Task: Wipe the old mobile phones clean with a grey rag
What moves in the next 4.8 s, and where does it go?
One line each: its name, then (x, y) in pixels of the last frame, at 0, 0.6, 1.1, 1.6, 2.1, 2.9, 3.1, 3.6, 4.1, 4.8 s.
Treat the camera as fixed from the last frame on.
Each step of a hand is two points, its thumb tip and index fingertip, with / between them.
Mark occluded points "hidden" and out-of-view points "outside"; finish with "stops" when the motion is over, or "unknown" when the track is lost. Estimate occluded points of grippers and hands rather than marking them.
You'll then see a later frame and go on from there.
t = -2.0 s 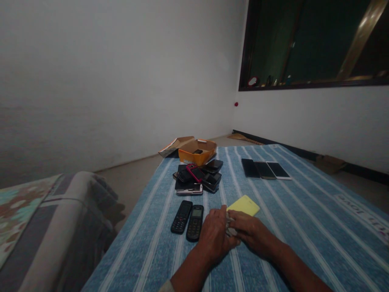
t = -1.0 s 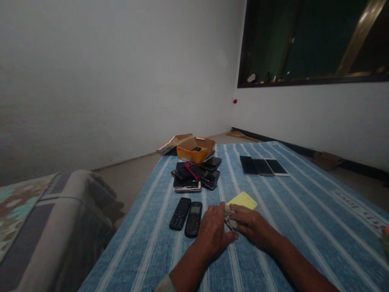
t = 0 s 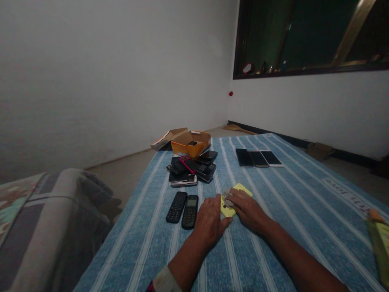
grey rag: (229, 200) (240, 189) (226, 199) (225, 203) (224, 208) (225, 201) (223, 202) (222, 207) (227, 200) (225, 201)
left hand: (228, 219)/(222, 196) (227, 220)/(222, 197) (227, 217)/(223, 197) (226, 217)/(222, 196) (226, 217)/(225, 204) (227, 218)/(226, 204) (228, 216)/(226, 205) (227, 217)/(225, 201) (228, 218)/(225, 204) (227, 217)/(225, 200)
right hand: (232, 204)/(224, 201) (243, 192)/(236, 186) (230, 204)/(221, 199) (231, 207)/(220, 201) (230, 210)/(219, 200) (229, 206)/(224, 201) (227, 209)/(221, 202) (222, 211)/(216, 205) (233, 201)/(227, 200) (230, 203)/(224, 199)

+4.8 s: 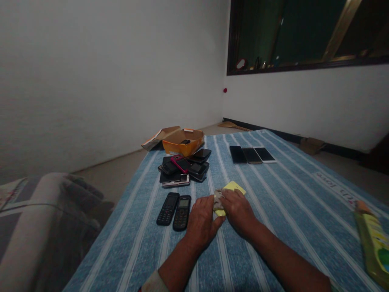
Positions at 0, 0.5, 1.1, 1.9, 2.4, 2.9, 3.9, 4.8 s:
grey rag: (218, 200) (232, 194) (223, 199) (231, 186) (226, 188) (217, 195) (232, 186) (223, 198)
right hand: (224, 203)/(217, 199) (238, 199)/(232, 195) (229, 201)/(224, 195) (234, 190)/(229, 185) (230, 192)/(225, 186) (219, 201)/(213, 196) (239, 190)/(237, 191) (230, 205)/(228, 206)

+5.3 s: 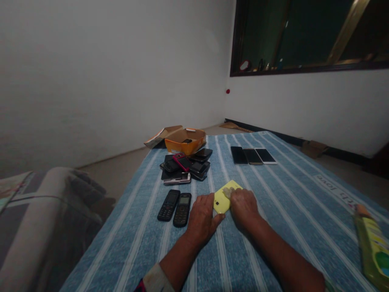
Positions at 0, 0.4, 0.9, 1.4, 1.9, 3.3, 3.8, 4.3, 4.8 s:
grey rag: (229, 192) (217, 203) (216, 203) (220, 194) (240, 180) (224, 182) (228, 182) (225, 185) (237, 180)
left hand: (220, 214)/(218, 199) (217, 214)/(217, 197) (219, 216)/(218, 197) (221, 216)/(216, 194) (221, 213)/(217, 202) (217, 202)/(223, 192) (217, 203)/(224, 192) (218, 206)/(225, 193) (224, 213)/(226, 201)
right hand: (235, 198)/(233, 199) (224, 208)/(222, 210) (221, 205)/(219, 205) (226, 197)/(224, 197) (248, 184)/(240, 183) (227, 184)/(225, 187) (233, 183)/(231, 187) (229, 185)/(229, 190) (244, 184)/(238, 186)

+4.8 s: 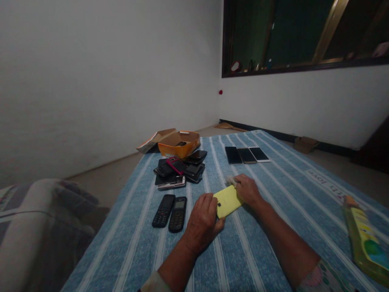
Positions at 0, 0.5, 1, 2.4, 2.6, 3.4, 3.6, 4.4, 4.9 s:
yellow-backed smartphone: (227, 201) (225, 197) (223, 194) (218, 199) stops
grey rag: (232, 181) (238, 180) (232, 174) (224, 180) (225, 182) (224, 181) (225, 182) (219, 183) (217, 184)
left hand: (221, 215)/(222, 202) (221, 210)/(218, 205) (220, 204)/(217, 206) (209, 195)/(209, 210) (212, 204)/(209, 205) (221, 215)/(214, 202) stops
right hand: (239, 185)/(233, 187) (243, 185)/(240, 190) (239, 182)/(231, 180) (230, 187)/(220, 185) (231, 189)/(221, 184) (229, 189)/(218, 181) (228, 190)/(219, 181) (226, 191)/(216, 185) (222, 191)/(212, 185)

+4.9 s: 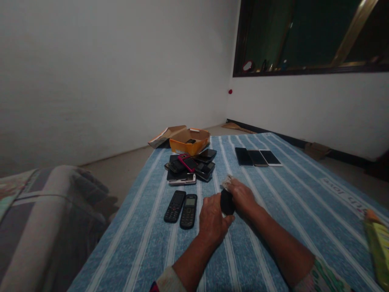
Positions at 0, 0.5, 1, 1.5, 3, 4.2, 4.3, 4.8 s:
grey rag: (227, 183) (223, 184) (228, 181) (232, 188) (218, 194) (224, 204) (227, 199) (234, 193)
left hand: (228, 215)/(226, 200) (228, 216)/(226, 200) (228, 215)/(226, 200) (228, 216)/(225, 199) (224, 214)/(220, 193) (226, 215)/(220, 195) stops
right hand: (232, 191)/(221, 184) (228, 191)/(219, 185) (235, 187)/(224, 182) (237, 196)/(228, 191) (222, 202)/(210, 193) (233, 214)/(221, 205) (236, 210)/(224, 202) (243, 204)/(230, 197)

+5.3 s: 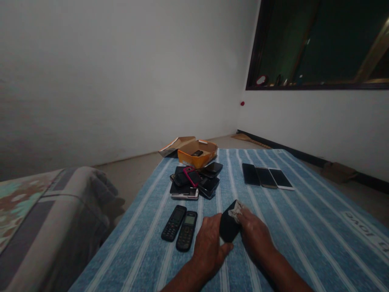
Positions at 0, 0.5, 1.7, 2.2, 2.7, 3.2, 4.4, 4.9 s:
grey rag: (236, 211) (231, 205) (222, 214) (224, 228) (226, 232) (228, 225) (228, 207) (233, 204)
left hand: (225, 245)/(226, 218) (224, 244)/(226, 221) (227, 238)/(218, 212) (222, 242)/(220, 217) (224, 241)/(224, 219) stops
right hand: (243, 223)/(231, 214) (239, 215)/(226, 205) (224, 224)/(214, 212) (224, 238)/(212, 227) (228, 244)/(218, 235) (235, 237)/(223, 229) (234, 215)/(223, 209) (240, 215)/(228, 206)

